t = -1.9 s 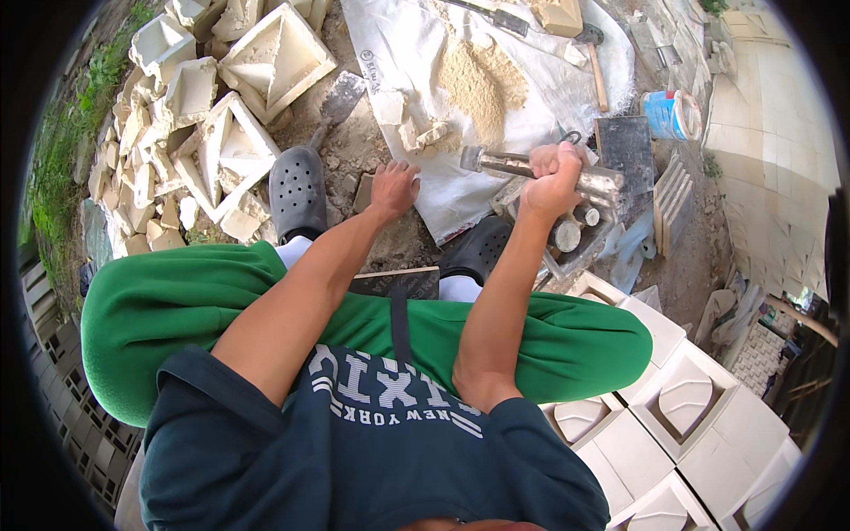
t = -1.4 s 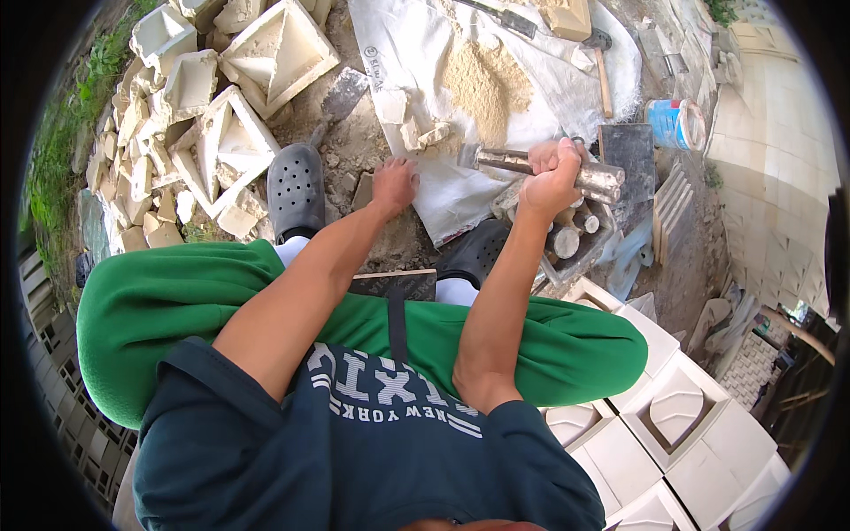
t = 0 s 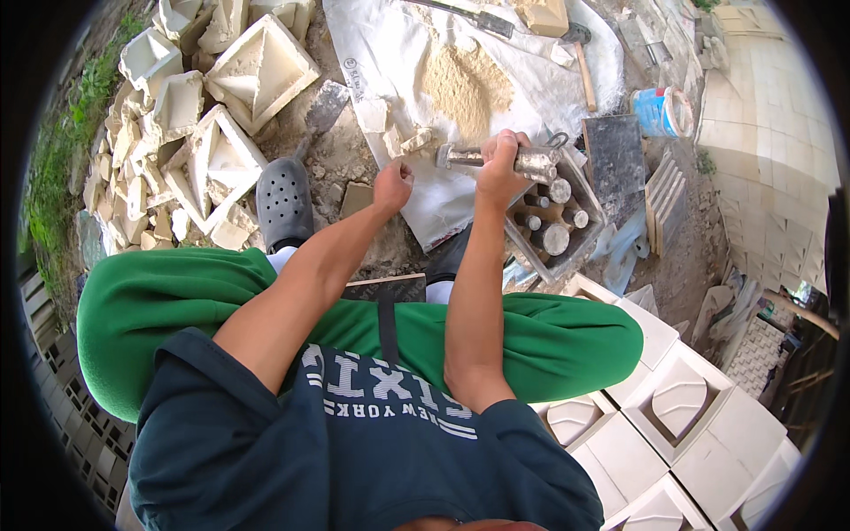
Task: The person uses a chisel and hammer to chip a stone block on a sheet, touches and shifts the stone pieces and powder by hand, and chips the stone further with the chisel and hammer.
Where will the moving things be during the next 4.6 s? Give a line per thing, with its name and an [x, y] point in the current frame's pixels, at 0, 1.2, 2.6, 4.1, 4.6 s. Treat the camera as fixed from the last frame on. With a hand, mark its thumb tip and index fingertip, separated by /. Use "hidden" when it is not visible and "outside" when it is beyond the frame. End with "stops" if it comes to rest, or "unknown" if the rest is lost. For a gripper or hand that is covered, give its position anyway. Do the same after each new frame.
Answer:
heavy metal chisel-like pounding tool: [499, 159] [549, 180] [495, 165] [514, 163] [523, 173]
left hand: [412, 175]/[408, 169] [426, 172]/[421, 158] [422, 172]/[425, 161] [423, 182]/[418, 157] [426, 178]/[427, 159]
right hand: [514, 133]/[510, 152] [570, 160]/[562, 177] [501, 138]/[497, 156] [524, 139]/[518, 155] [537, 146]/[531, 162]

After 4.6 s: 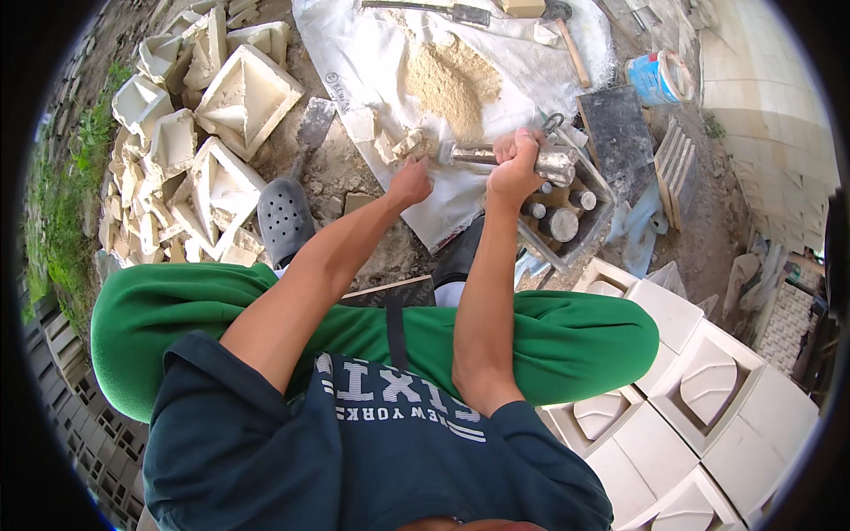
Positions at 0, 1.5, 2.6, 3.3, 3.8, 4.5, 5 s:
heavy metal chisel-like pounding tool: [511, 159] [511, 169] [506, 168] [470, 143] [458, 134] [504, 151] [497, 152]
left hand: [427, 177]/[426, 158] [395, 180]/[399, 163] [410, 135]/[418, 129] [403, 170]/[403, 165] [408, 176]/[406, 173] [410, 173]/[412, 171] [419, 156]/[422, 153]
right hand: [522, 128]/[519, 146] [533, 146]/[532, 167] [524, 137]/[525, 168] [479, 112]/[476, 131] [459, 106]/[459, 127] [522, 123]/[524, 146] [514, 125]/[514, 144]

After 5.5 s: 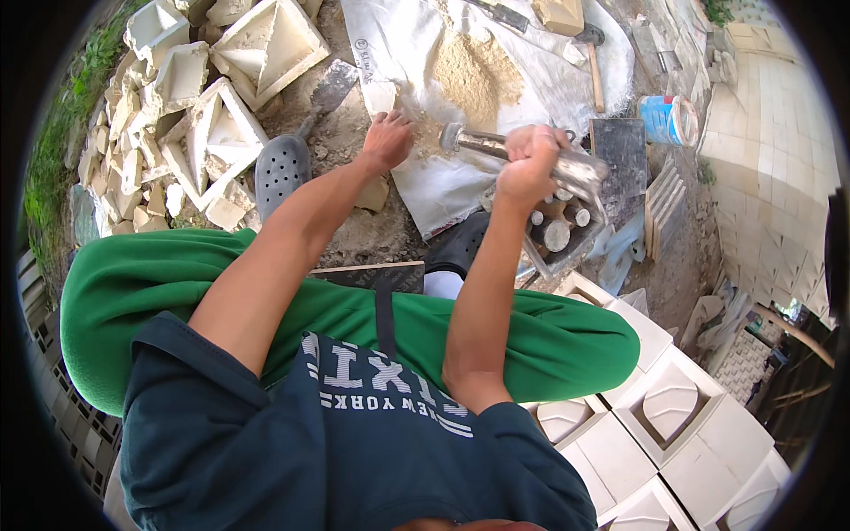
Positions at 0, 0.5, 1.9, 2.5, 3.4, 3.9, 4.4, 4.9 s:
heavy metal chisel-like pounding tool: [523, 153] [535, 159] [508, 151] [501, 153] [505, 124] [497, 124] [502, 130] [504, 133]
left hand: [410, 136]/[413, 131] [406, 151]/[408, 145] [405, 163]/[403, 140] stops
right hand: [544, 131]/[538, 151] [568, 136]/[565, 159] [522, 128]/[520, 148] [524, 134]/[520, 155] [512, 101]/[510, 122] [511, 101]/[509, 123] [504, 106]/[506, 129] [517, 110]/[513, 130]

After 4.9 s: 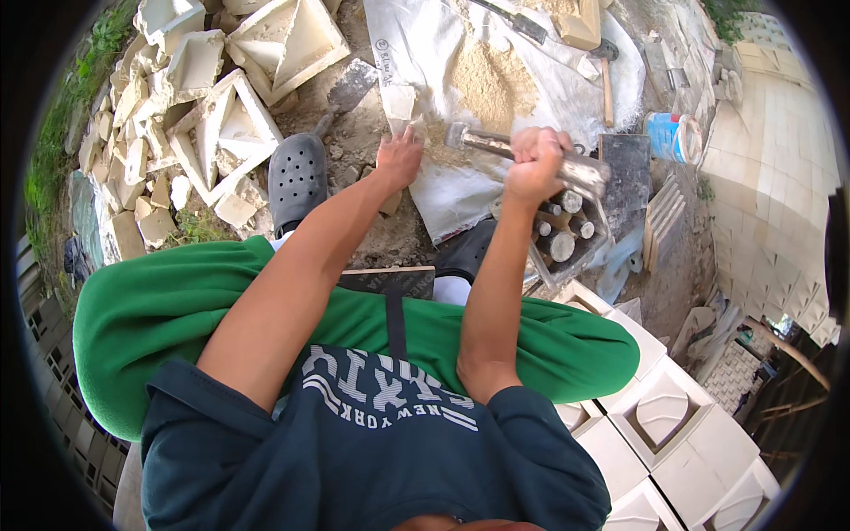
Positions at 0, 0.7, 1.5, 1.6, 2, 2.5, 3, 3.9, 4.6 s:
heavy metal chisel-like pounding tool: [529, 153] [511, 137] [496, 133] [493, 124] [498, 127] [503, 136] [527, 149] [536, 169] [554, 190]
right hand: [543, 131]/[538, 150] [516, 115]/[510, 126] [495, 110]/[492, 123] [497, 103]/[494, 120] [498, 106]/[498, 124] [505, 112]/[505, 132] [542, 131]/[539, 149] [558, 150]/[554, 167] [584, 175]/[576, 194]

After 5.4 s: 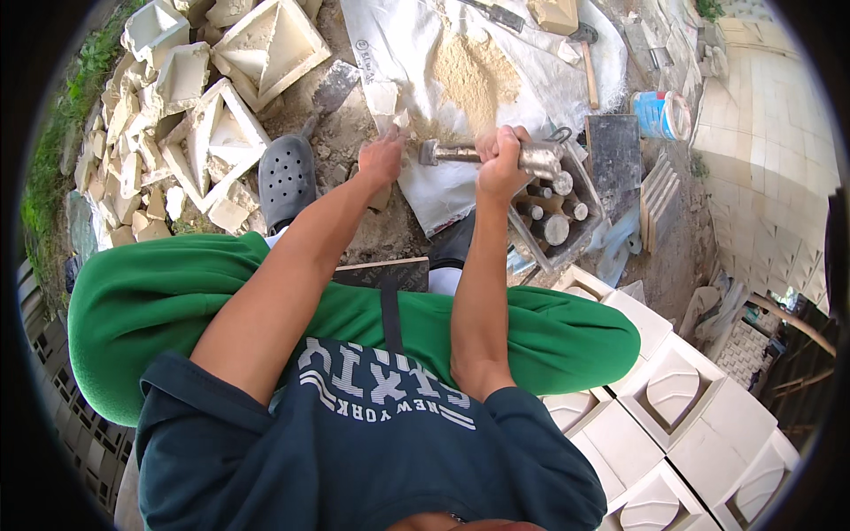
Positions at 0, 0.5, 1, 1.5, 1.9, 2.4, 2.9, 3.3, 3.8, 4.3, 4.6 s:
heavy metal chisel-like pounding tool: [491, 155] [502, 164] [521, 173] [527, 169] [512, 162] [508, 161] [521, 159] [546, 179] [573, 200] [537, 173] [536, 165]
left hand: [404, 163]/[405, 131] [404, 165]/[404, 134] [405, 163]/[403, 133] [404, 163]/[404, 131] [402, 164]/[400, 132] [404, 139]/[408, 112] [393, 130]/[411, 129] [414, 151]/[415, 149] [422, 158]/[421, 158] [420, 152]/[424, 148] [428, 147]/[433, 143]
right hand: [507, 133]/[507, 151] [515, 132]/[517, 156] [529, 146]/[527, 161] [525, 144]/[525, 167] [512, 133]/[509, 148] [507, 134]/[503, 152] [528, 134]/[525, 151] [563, 161]/[557, 181] [588, 185]/[580, 202] [545, 156]/[539, 163] [547, 149]/[543, 168]

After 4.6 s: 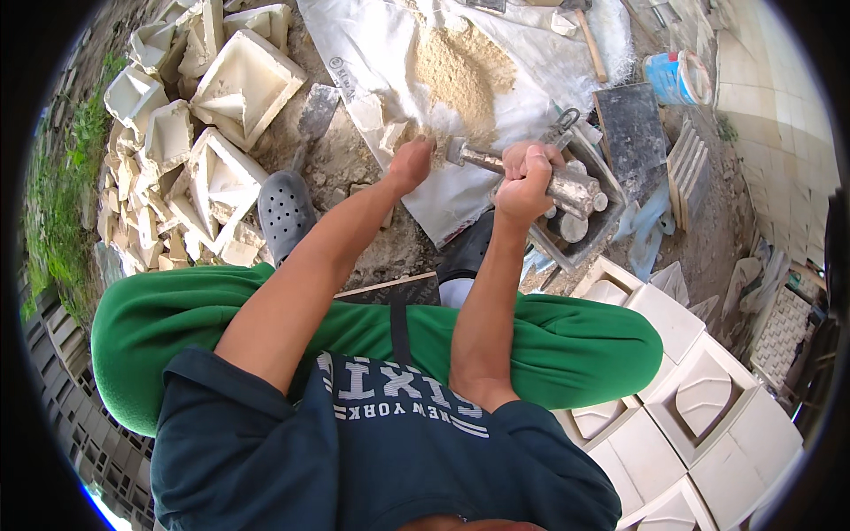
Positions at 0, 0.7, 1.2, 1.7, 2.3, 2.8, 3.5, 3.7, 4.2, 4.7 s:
heavy metal chisel-like pounding tool: [522, 170] [512, 158] [507, 159] [500, 146] [526, 154] [536, 166] [482, 148] [486, 150] [491, 164] [475, 170]
left hand: [426, 154]/[431, 149] [421, 162]/[431, 155] [433, 190]/[439, 173] [421, 184]/[427, 168] [400, 188]/[407, 175] [390, 181]/[401, 171] stops
right hand: [532, 149]/[530, 171] [509, 135]/[503, 149] [514, 138]/[514, 159] [505, 124]/[504, 140] [542, 127]/[544, 150] [552, 143]/[550, 165] [479, 121]/[477, 136] [484, 119]/[483, 137] [489, 137]/[495, 160] [465, 143]/[472, 166]

